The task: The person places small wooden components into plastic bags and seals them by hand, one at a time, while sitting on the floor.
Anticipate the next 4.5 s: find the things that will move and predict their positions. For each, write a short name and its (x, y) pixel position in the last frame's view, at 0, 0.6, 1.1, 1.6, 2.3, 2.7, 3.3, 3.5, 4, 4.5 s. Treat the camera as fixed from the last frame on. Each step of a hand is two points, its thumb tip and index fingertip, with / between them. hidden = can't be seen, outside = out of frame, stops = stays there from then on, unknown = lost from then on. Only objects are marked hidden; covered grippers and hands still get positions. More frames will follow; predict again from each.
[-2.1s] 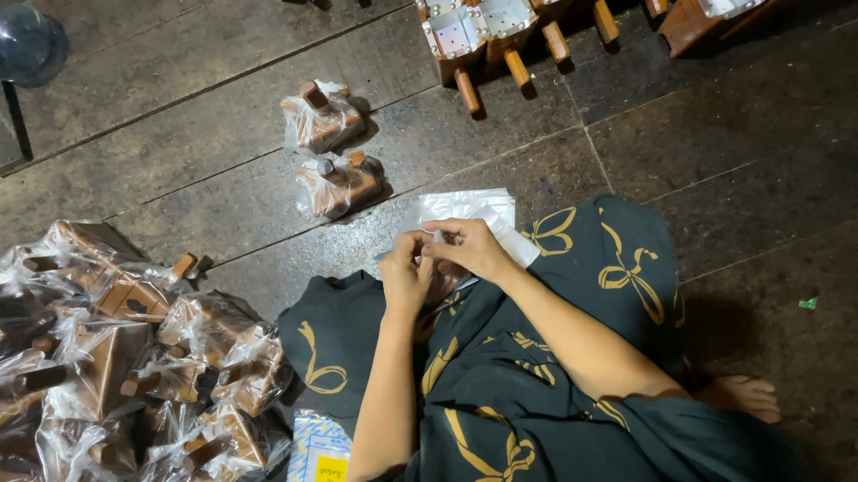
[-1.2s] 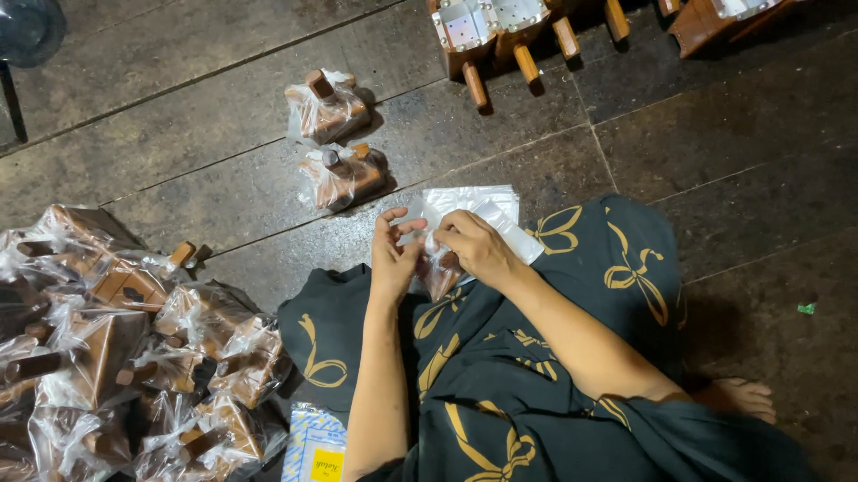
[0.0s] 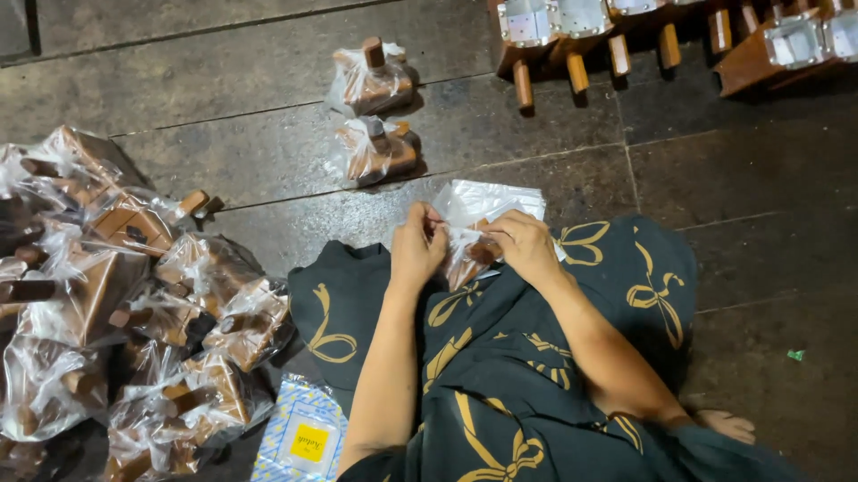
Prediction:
wooden component in a tied plastic bag: (468, 257) (478, 214) (441, 117) (452, 116) stops
clear plastic bag: hidden hidden (463, 222) (476, 226) (475, 222) (491, 212) (478, 221) (499, 215) (568, 166) (515, 182)
left hand: (442, 230)/(436, 222) (396, 202)/(382, 197) (397, 201)/(373, 195) (460, 202)/(436, 171) (460, 205)/(456, 177) (472, 218)/(461, 186) (482, 218)/(469, 170) (486, 227)/(479, 190) (473, 251)/(472, 225) (487, 227)/(484, 213)
right hand: (488, 229)/(481, 233) (499, 208)/(506, 201) (464, 113)/(483, 90) (465, 210)/(464, 204) (482, 211)/(489, 208) (495, 190)/(504, 155) (485, 205)/(484, 166) (506, 172)/(501, 166) (631, 103)/(632, 105) (559, 139)/(558, 135)

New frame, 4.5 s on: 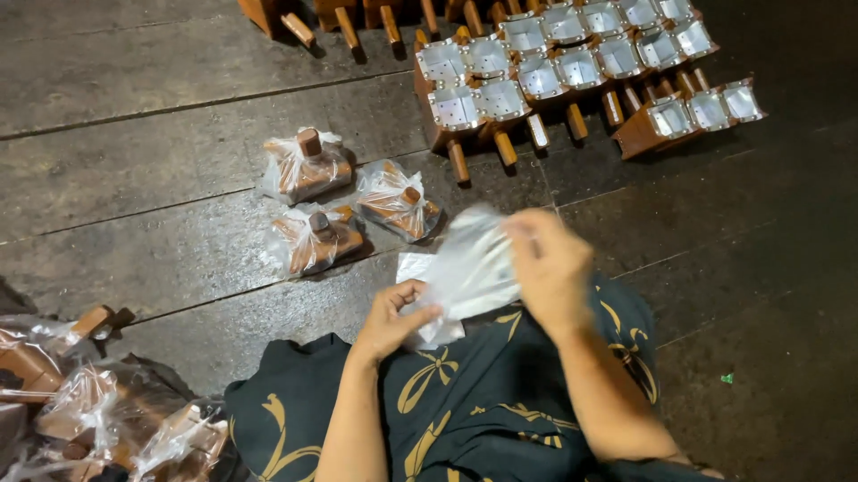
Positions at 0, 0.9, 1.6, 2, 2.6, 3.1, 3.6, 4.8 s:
clear plastic bag: (469, 265) (447, 284) (463, 260) (434, 243) (427, 263) (435, 273) (457, 271) (440, 284)
wooden component with metal plate and peg: (452, 119) (452, 119) (452, 119) (452, 119) (452, 119) (452, 119) (452, 119) (444, 324)
left hand: (447, 313)/(442, 298) (355, 258)/(351, 242) (428, 296)/(418, 271) (423, 279)/(410, 270) (369, 271)/(362, 263) (405, 281)/(415, 282) (427, 291)/(413, 282) (405, 275)/(401, 277)
right hand: (510, 228)/(509, 225) (497, 274)/(482, 257) (517, 233)/(517, 209) (429, 281)/(433, 272) (487, 253)/(493, 260) (442, 272)/(443, 271) (469, 183)/(483, 167) (484, 317)/(463, 307)

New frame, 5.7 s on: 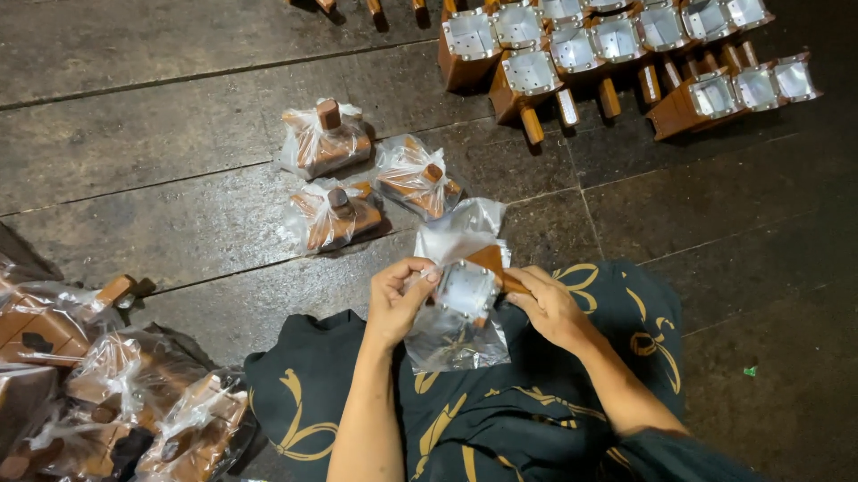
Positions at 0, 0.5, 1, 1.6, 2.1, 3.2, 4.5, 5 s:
clear plastic bag: (456, 254) (457, 272) (459, 268) (462, 251) (488, 263) (510, 271) (480, 268) (474, 279)
wooden component with metal plate and peg: (471, 284) (470, 282) (460, 274) (468, 264) (478, 267) (507, 276) (488, 273) (481, 283)
left hand: (438, 274)/(439, 271) (495, 342)/(507, 340) (464, 327)/(462, 284) (497, 276)/(487, 251) (496, 280)/(485, 251) (450, 270)/(445, 275) (485, 265)/(468, 231) (453, 261)/(433, 236)
right hand: (511, 294)/(502, 271) (492, 303)/(500, 260) (485, 286)/(491, 267) (498, 274)/(497, 281) (526, 287)/(536, 285) (571, 257)/(557, 241) (475, 247)/(461, 236) (475, 265)/(471, 260)

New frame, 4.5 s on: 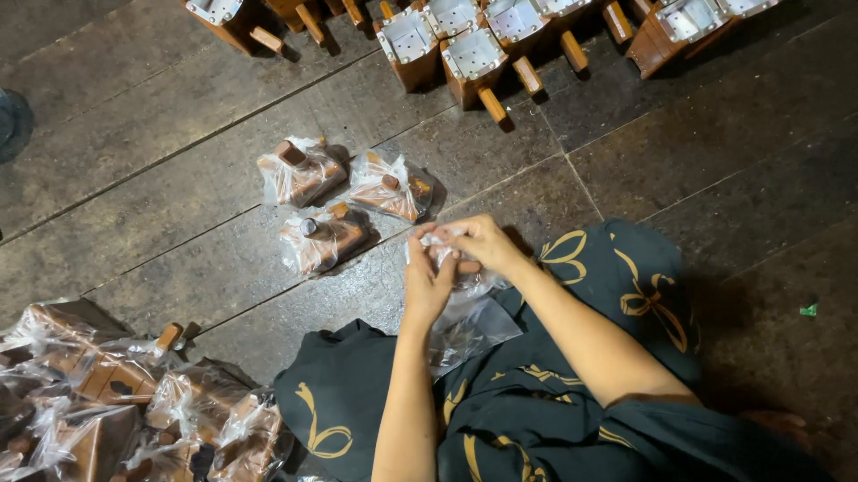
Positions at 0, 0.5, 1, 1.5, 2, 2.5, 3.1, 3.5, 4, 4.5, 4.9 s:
clear plastic bag: (453, 261) (455, 271) (453, 270) (449, 266) (457, 266) (462, 270) (457, 268) (454, 270) (451, 267) (454, 268) (236, 269)
wooden component with metal plate and peg: (454, 266) (457, 275) (453, 275) (448, 268) (456, 270) (462, 275) (459, 274) (455, 275) (453, 271) (455, 274) (241, 276)
left hand: (456, 257)/(435, 228) (432, 258)/(411, 237) (434, 255)/(439, 246) (398, 269)/(402, 268) (433, 249)/(431, 247) (448, 256)/(440, 248) (433, 262)/(422, 244) (429, 256)/(424, 235) (417, 259)/(414, 252) (459, 279)/(453, 273) (212, 290)/(201, 306)
right hand: (444, 242)/(430, 234) (450, 259)/(446, 254) (446, 256)/(435, 253) (485, 245)/(485, 249) (448, 230)/(449, 221) (438, 255)/(437, 246) (449, 256)/(448, 255) (448, 247)/(448, 241) (456, 248)/(456, 244) (486, 238)/(480, 226) (475, 249)/(474, 227)

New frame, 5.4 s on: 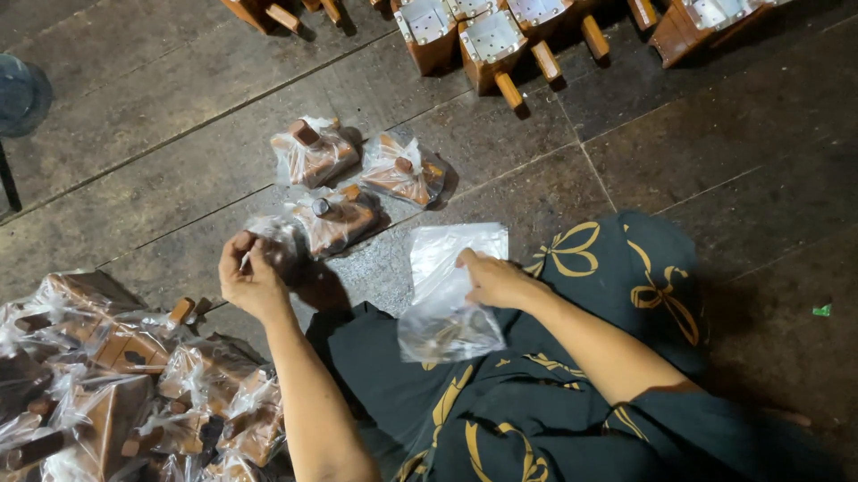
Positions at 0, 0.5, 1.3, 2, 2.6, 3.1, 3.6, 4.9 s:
clear plastic bag: (449, 321) (476, 303) (498, 268) (485, 260) (472, 271) (457, 238) (466, 227) (445, 285)
wooden component with metal plate and peg: (492, 50) (492, 50) (492, 50) (492, 50) (492, 50) (492, 50) (492, 50) (512, 125)
left hand: (256, 240)/(242, 236) (469, 315)/(441, 237) (427, 252)/(435, 273) (430, 258)/(420, 260) (412, 266)/(409, 262) (424, 260)/(437, 253) (387, 277)/(405, 266) (410, 291)/(413, 315)
right hand: (466, 301)/(464, 270) (470, 291)/(449, 265) (506, 212)/(513, 182) (472, 242)/(476, 247) (476, 235)/(479, 239) (460, 256)/(462, 260) (498, 217)/(482, 194) (539, 172)/(527, 131)

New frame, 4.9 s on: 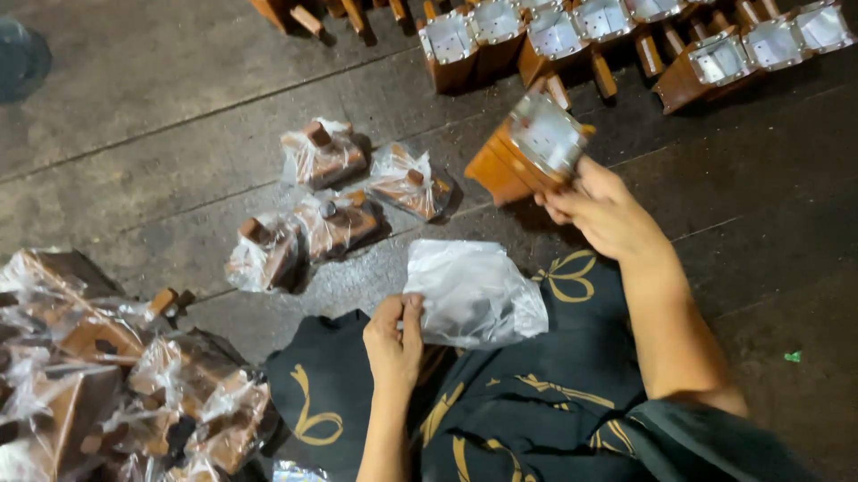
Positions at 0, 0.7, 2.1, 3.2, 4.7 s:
clear plastic bag: (476, 297) (433, 298) (478, 291) (462, 282) (459, 284)
wooden component with metal plate and peg: (530, 150) (451, 298) (477, 294) (467, 291) (464, 292)
left hand: (412, 301)/(412, 326) (401, 301)/(412, 313) (429, 309)/(427, 314) (444, 273)/(443, 253) (449, 273)/(442, 243)
right hand: (549, 198)/(540, 158) (492, 314)/(475, 272) (526, 271)/(527, 280) (470, 250)/(470, 245) (462, 278)/(460, 267)

